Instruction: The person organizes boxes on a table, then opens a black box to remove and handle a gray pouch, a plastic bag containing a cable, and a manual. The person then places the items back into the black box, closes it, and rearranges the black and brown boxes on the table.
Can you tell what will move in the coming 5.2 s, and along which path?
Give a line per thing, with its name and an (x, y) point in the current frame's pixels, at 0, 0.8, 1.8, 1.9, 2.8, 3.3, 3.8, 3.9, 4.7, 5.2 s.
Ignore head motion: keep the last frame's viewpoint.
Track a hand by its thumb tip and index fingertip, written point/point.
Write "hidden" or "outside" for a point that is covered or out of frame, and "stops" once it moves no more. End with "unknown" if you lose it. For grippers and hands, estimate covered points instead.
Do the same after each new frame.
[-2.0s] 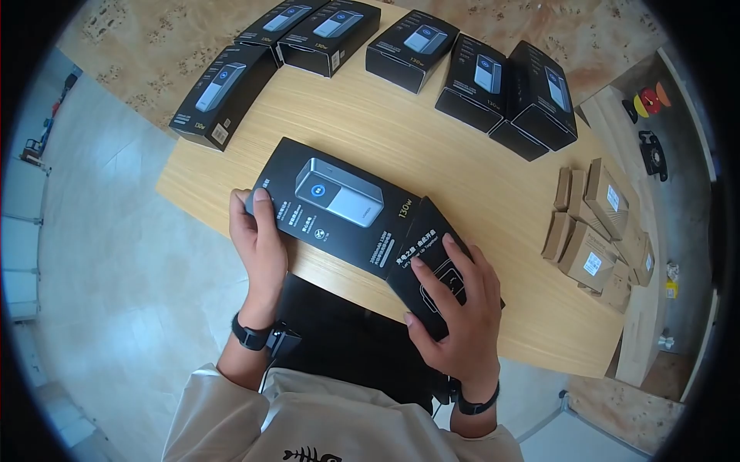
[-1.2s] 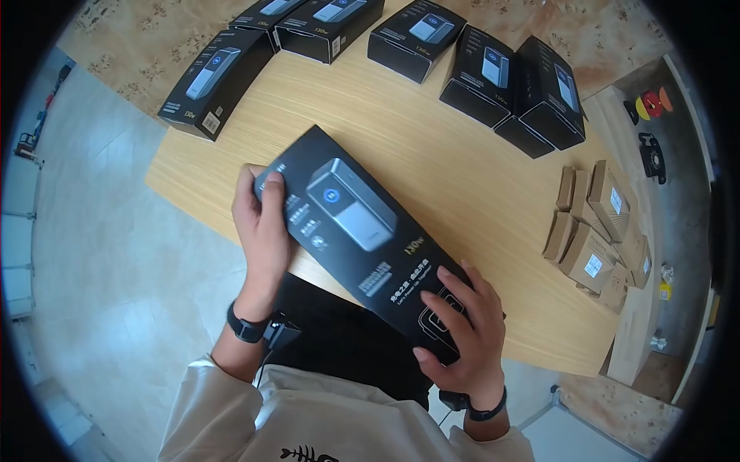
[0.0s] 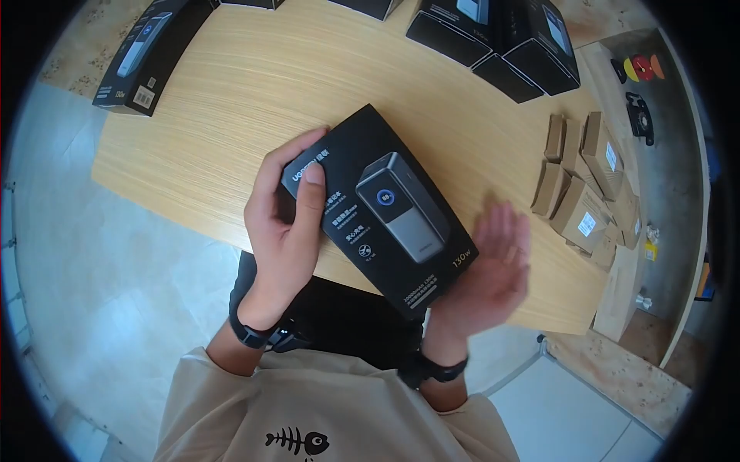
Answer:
black printed power bank box sleeve: (379, 210) (372, 204) (244, 90) (231, 79) (211, 39) (207, 37) (207, 32) (204, 42) stops
black printed power bank box sleeve: (458, 21) (458, 21) (458, 21) (458, 21) (458, 21) (458, 21) (458, 21) (458, 21) (460, 7) (426, 124)
left hand: (314, 166)/(313, 132) (335, 313)/(308, 264) (242, 184)/(229, 126) (235, 161)/(221, 101) (216, 100)/(200, 43) (207, 98)/(193, 38) (211, 93)/(204, 27) (228, 107)/(219, 37) (335, 190)/(330, 136) (342, 206)/(324, 122)
right hand: (533, 269)/(524, 216) (478, 293)/(489, 240) (419, 276)/(424, 275) (421, 277)/(426, 275) (415, 270)/(419, 269) (399, 264)/(397, 264) (398, 265)/(392, 261) (396, 267)/(391, 261) (434, 98)/(463, 33) (454, 273)/(457, 227)

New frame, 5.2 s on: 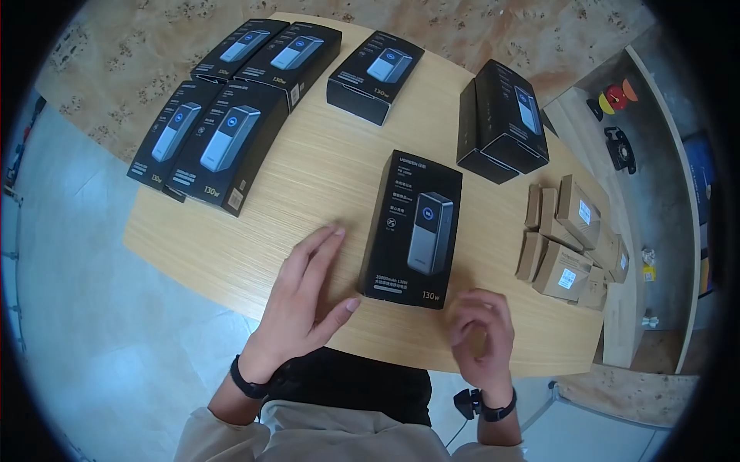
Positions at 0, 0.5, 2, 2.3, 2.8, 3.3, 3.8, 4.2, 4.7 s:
black printed power bank box sleeve: (414, 229) (414, 229) (422, 227) (429, 228) (434, 230) (438, 231) (386, 233) (359, 251) (339, 238)
left hand: (354, 295)/(339, 231) (370, 320)/(373, 259) (384, 311)/(370, 241) (379, 318)/(368, 243) (373, 321)/(366, 245) (398, 316)/(365, 248) (383, 321)/(333, 251) (373, 320)/(351, 268) (338, 286)/(336, 258)
right hand: (445, 340)/(443, 305) (463, 297)/(454, 285) (419, 309)/(450, 260) (416, 317)/(455, 263) (412, 324)/(460, 269) (418, 318)/(470, 267) (401, 320)/(470, 262) (412, 328)/(432, 276) (458, 367)/(482, 319)

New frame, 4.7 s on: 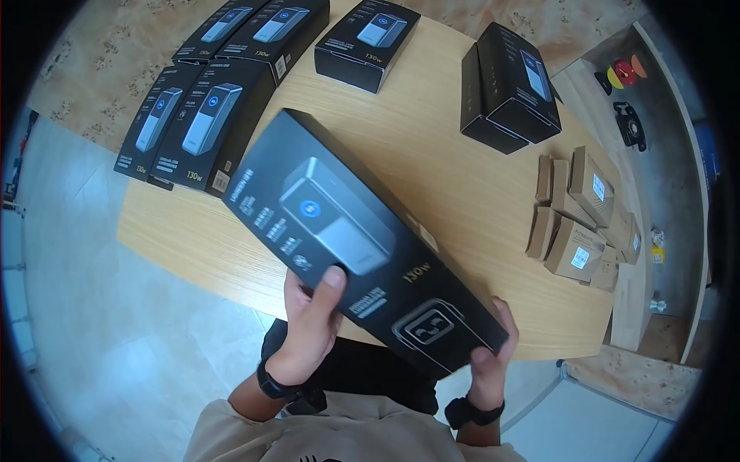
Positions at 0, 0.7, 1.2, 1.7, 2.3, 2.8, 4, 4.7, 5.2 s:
black printed power bank box sleeve: (330, 217) (393, 151) (411, 142) (420, 142) (460, 112) stops
black inner box with robot drawing: (437, 323) (502, 313) (486, 315) (484, 313) (481, 312) (395, 270) (390, 257) stops
left hand: (330, 270)/(330, 237) (349, 234)/(325, 169) (389, 217)/(369, 151) (380, 215)/(410, 154) (398, 223)/(404, 141) (372, 324)/(330, 201) (353, 342)/(329, 272) (388, 319)/(386, 245) (378, 291)/(386, 216)
right hand: (464, 354)/(491, 300) (558, 348)/(542, 308) (547, 343)/(531, 316) (547, 340)/(532, 316) (542, 340)/(529, 306) (446, 307)/(453, 277) (434, 311)/(436, 299) (429, 314)/(427, 287) (421, 321)/(426, 297)

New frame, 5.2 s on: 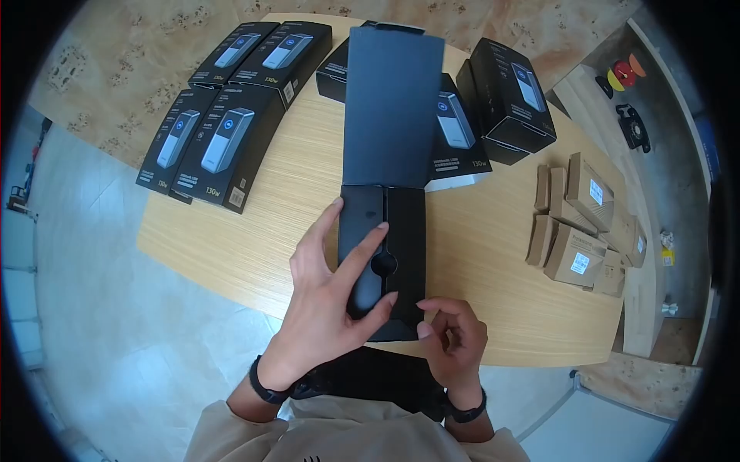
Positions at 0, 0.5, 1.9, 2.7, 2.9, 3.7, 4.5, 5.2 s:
gray drawstring pouch: hidden (372, 261) (372, 261) (372, 261) (372, 261) (409, 282) (419, 242) (393, 272)
left hand: (377, 296)/(382, 227) (309, 285)/(303, 227) (373, 354)/(328, 247) (361, 325)/(329, 243) (345, 270)/(334, 227) (391, 290)/(401, 275) (367, 285)/(373, 239) (408, 348)/(399, 310)
right hand: (419, 324)/(423, 302) (393, 331)/(428, 284) (402, 327)/(429, 275) (397, 329)/(430, 276) (421, 322)/(448, 286) (398, 271)/(419, 218) (433, 241)/(440, 200) (458, 287)/(460, 270)

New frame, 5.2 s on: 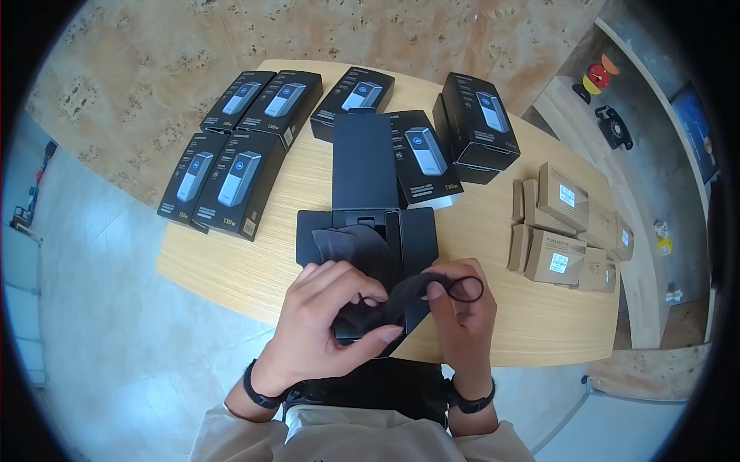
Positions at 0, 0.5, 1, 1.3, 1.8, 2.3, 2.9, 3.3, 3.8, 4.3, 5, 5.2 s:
gray drawstring pouch: (376, 275) (378, 280) (380, 279) (379, 278) (375, 279) (386, 291) (394, 300) (385, 297) (377, 307) (365, 298) stops
clear plastic bag with cable: hidden hidden hidden hidden hidden hidden hidden (440, 351) (491, 323) (396, 310) (398, 305) (403, 308)
left hand: (390, 332)/(379, 300) (390, 334)/(388, 313) (384, 312)/(388, 296) (404, 333)/(418, 314) (408, 340)/(423, 319) (341, 312)/(386, 264) (356, 293)/(379, 263) (350, 284)/(364, 259) (330, 321)/(382, 300) (385, 306)/(382, 285) (384, 306)/(376, 302) (387, 311)/(380, 308)
right hand: (431, 286)/(431, 272) (428, 309)/(426, 293) (458, 332)/(470, 302) (401, 314)/(411, 276) (390, 304)/(403, 265) (385, 300)/(395, 273) (400, 319)/(413, 280) (442, 350)/(449, 336) (522, 294)/(519, 298) (400, 297)/(402, 284) (422, 294)/(431, 280) (417, 313)/(412, 303)

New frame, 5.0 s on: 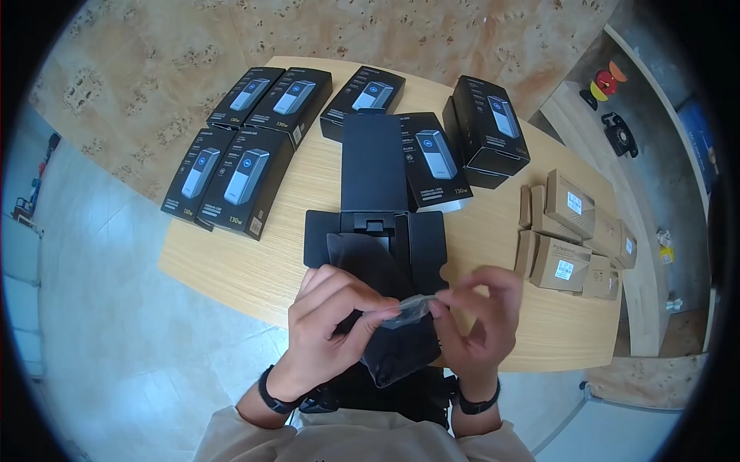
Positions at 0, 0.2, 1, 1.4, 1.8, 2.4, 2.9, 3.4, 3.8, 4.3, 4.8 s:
clear plastic bag with cable: (409, 311) (414, 313) (411, 293) (404, 289) (398, 295) (396, 296) (400, 309) (398, 291) (400, 292) (416, 289) (398, 291)
left hand: (395, 311)/(387, 307) (397, 315)/(391, 313) (406, 329)/(391, 319) (396, 328)/(390, 315) (385, 312)/(376, 310) (383, 315)/(375, 314) (398, 353)/(383, 346) (390, 332)/(379, 333) (382, 318)/(373, 323) (389, 314)/(380, 319) (374, 307)/(363, 316)
right hand: (433, 299)/(443, 286) (426, 318)/(424, 309) (421, 319)/(430, 313) (419, 320)/(421, 314) (418, 321)/(413, 314) (416, 324)/(410, 319) (418, 346)/(414, 345) (415, 338)/(406, 325) (415, 332)/(409, 319) (415, 313)/(428, 311) (430, 324)/(413, 303)

